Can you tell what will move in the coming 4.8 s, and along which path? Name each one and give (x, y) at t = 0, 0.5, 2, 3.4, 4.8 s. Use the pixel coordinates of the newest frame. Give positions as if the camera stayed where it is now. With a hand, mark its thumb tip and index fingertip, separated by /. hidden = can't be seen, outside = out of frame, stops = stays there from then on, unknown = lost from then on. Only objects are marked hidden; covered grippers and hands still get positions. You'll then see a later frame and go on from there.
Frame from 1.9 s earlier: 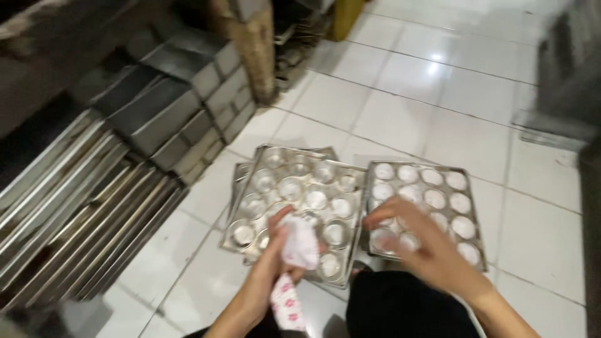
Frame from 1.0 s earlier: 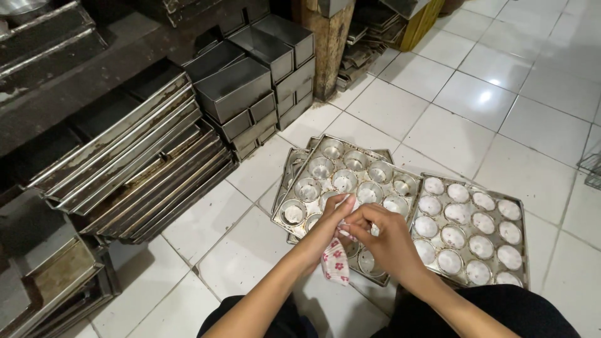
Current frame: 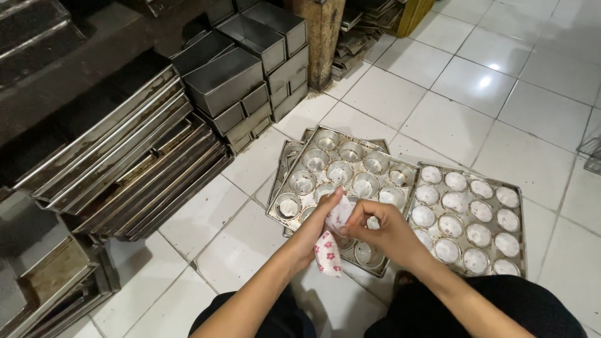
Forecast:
stack of floral paper liners: (328, 253) (309, 238) (329, 261) (332, 253) (324, 240)
floral paper liner: (340, 214) (356, 226) hidden hidden (349, 231)
floral paper liner: hidden hidden (345, 217) (372, 218) (377, 237)
floral paper liner: hidden hidden hidden (340, 217) (326, 202)
left hand: (339, 190)/(343, 200) (300, 179)/(297, 189) (336, 197)/(348, 203) (342, 191)/(346, 200) (320, 186)/(332, 204)
right hand: (343, 233)/(345, 230) (357, 239)/(350, 237) (339, 235)/(353, 237) (375, 200)/(378, 213) (381, 241)/(379, 235)

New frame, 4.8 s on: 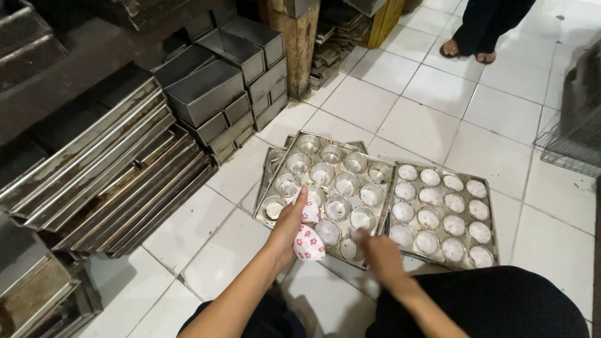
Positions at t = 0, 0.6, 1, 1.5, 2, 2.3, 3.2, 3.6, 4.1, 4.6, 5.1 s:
stack of floral paper liners: (309, 243) (317, 248) (318, 248) (316, 247) (324, 265) (311, 242) (315, 223) (320, 190) (327, 200) stops
floral paper liner: (309, 207) (318, 209) (319, 209) (317, 209) (343, 226) (381, 215) hidden hidden hidden hidden hidden
left hand: (303, 191)/(316, 208) (306, 195)/(327, 214) (307, 195)/(329, 209) (304, 195)/(326, 206) (331, 205)/(333, 217) (299, 189)/(306, 199) (288, 177)/(309, 182) (326, 181)/(321, 175) (326, 189)/(339, 188) (326, 191)/(337, 193) (328, 190)/(341, 195)
right hand: (364, 242)/(362, 237) (346, 263)/(346, 256) (341, 263)/(345, 254) (342, 268)/(350, 254) (343, 229)/(343, 227) (379, 217)/(382, 215) (332, 217)/(326, 203) (319, 213)/(320, 201) (317, 214)/(326, 202) stops

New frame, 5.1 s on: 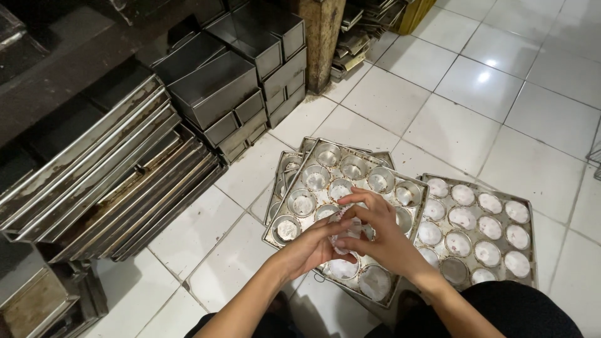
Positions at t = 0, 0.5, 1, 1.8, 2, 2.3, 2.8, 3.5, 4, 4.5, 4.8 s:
stack of floral paper liners: (345, 233) (340, 224) (332, 219) (337, 224) (337, 221) (337, 218) (324, 227) (330, 224) (327, 215) stops
floral paper liner: hidden hidden hidden hidden hidden hidden (351, 210) (347, 208) (375, 209) (374, 213) (359, 220)
left hand: (348, 223)/(362, 224) (346, 217)/(354, 201) (340, 209)/(343, 198) (348, 220)/(350, 202) (350, 219)/(348, 201) (344, 213)/(344, 200) (339, 205)/(340, 198) (338, 205)/(339, 199) (328, 197)/(329, 195) stops
right hand: (336, 247)/(345, 238) (343, 234)/(344, 234) (345, 232)/(337, 225) (346, 235)/(351, 240) (341, 232)/(337, 224) (345, 226)/(342, 218) (345, 224)/(354, 209) (348, 225)/(353, 228) (376, 201)/(382, 216) (369, 215)/(378, 221) (361, 231)/(361, 231)

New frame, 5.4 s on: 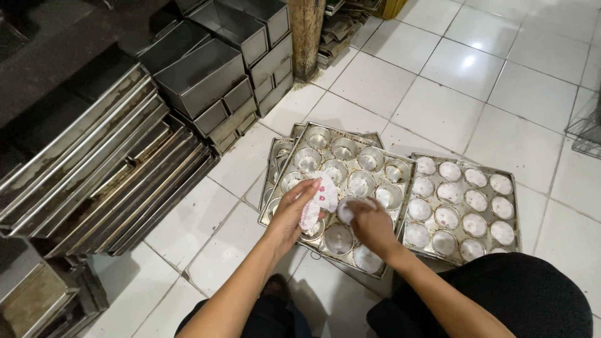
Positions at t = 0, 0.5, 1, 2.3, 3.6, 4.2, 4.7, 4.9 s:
stack of floral paper liners: (318, 200) (325, 211) (310, 210) (333, 224) (309, 209) (306, 203) (324, 215) (326, 217)
floral paper liner: hidden (337, 198) (384, 192) stops
floral paper liner: hidden hidden hidden hidden (371, 175) (357, 181) stops
left hand: (319, 181)/(321, 181) (329, 191)/(332, 189) (314, 183)/(308, 186) (341, 203)/(338, 182) (316, 184)/(291, 180) (307, 184)/(291, 178) (325, 211)/(320, 179) (325, 214)/(323, 176)
right hand: (354, 215)/(347, 210) (337, 209)/(339, 210) (383, 202)/(384, 196) (326, 231)/(323, 218) (362, 181)/(366, 186) (357, 194)/(351, 180) (316, 231)/(321, 219) (319, 232)/(321, 222)

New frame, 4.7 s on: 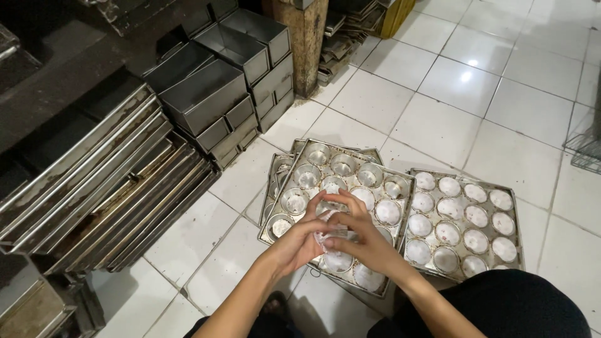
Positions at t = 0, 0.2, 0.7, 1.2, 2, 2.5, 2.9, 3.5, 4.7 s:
stack of floral paper liners: (329, 230) (330, 232) (330, 233) (326, 224) (288, 220) (285, 220) (316, 240) (322, 243) (316, 225)
floral paper liner: hidden hidden hidden (333, 219) (319, 210) (324, 212) (321, 216) stops
left hand: (329, 227)/(324, 195) (330, 230)/(327, 192) (332, 232)/(328, 192) (330, 232)/(319, 185) (293, 200)/(261, 200) (286, 204)/(264, 201) (321, 232)/(309, 205) (326, 233)/(323, 200) (324, 237)/(309, 192)
right hand: (321, 246)/(326, 235) (324, 247)/(326, 237) (326, 248)/(327, 238) (341, 226)/(340, 224) (326, 220)/(320, 215) (321, 224)/(319, 216) (307, 255)/(309, 245) (310, 258)/(320, 248) (318, 249)/(313, 229)

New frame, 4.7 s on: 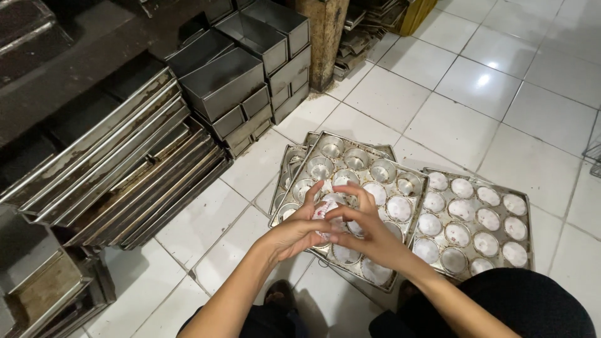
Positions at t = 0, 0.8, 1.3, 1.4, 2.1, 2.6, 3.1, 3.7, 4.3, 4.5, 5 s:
stack of floral paper liners: (326, 218) (331, 227) (319, 220) (319, 220) (289, 206) (312, 221) (329, 231) (328, 235) (320, 224) (317, 225) (257, 201)
floral paper liner: hidden hidden (332, 211) (335, 212) (318, 232) (315, 240) stops
floral paper liner: hidden hidden hidden hidden hidden hidden hidden hidden (332, 215) (340, 216) (295, 218)
left hand: (333, 230)/(320, 185) (342, 239)/(328, 187) (330, 234)/(315, 181) (334, 237)/(317, 182) (303, 213)/(265, 190) (319, 218)/(300, 188) (335, 237)/(330, 196) (336, 237)/(330, 198) (329, 233)/(316, 185) (333, 238)/(314, 188) (271, 196)/(228, 191)
right hand: (327, 241)/(323, 221) (331, 239)/(330, 231) (342, 224)/(337, 220) (335, 226)/(332, 224) (322, 250)/(315, 242) (326, 215)/(326, 209) (316, 252)/(326, 242) (324, 249)/(327, 242) (344, 224)/(338, 223) (336, 222)/(337, 226) (300, 228)/(298, 226)

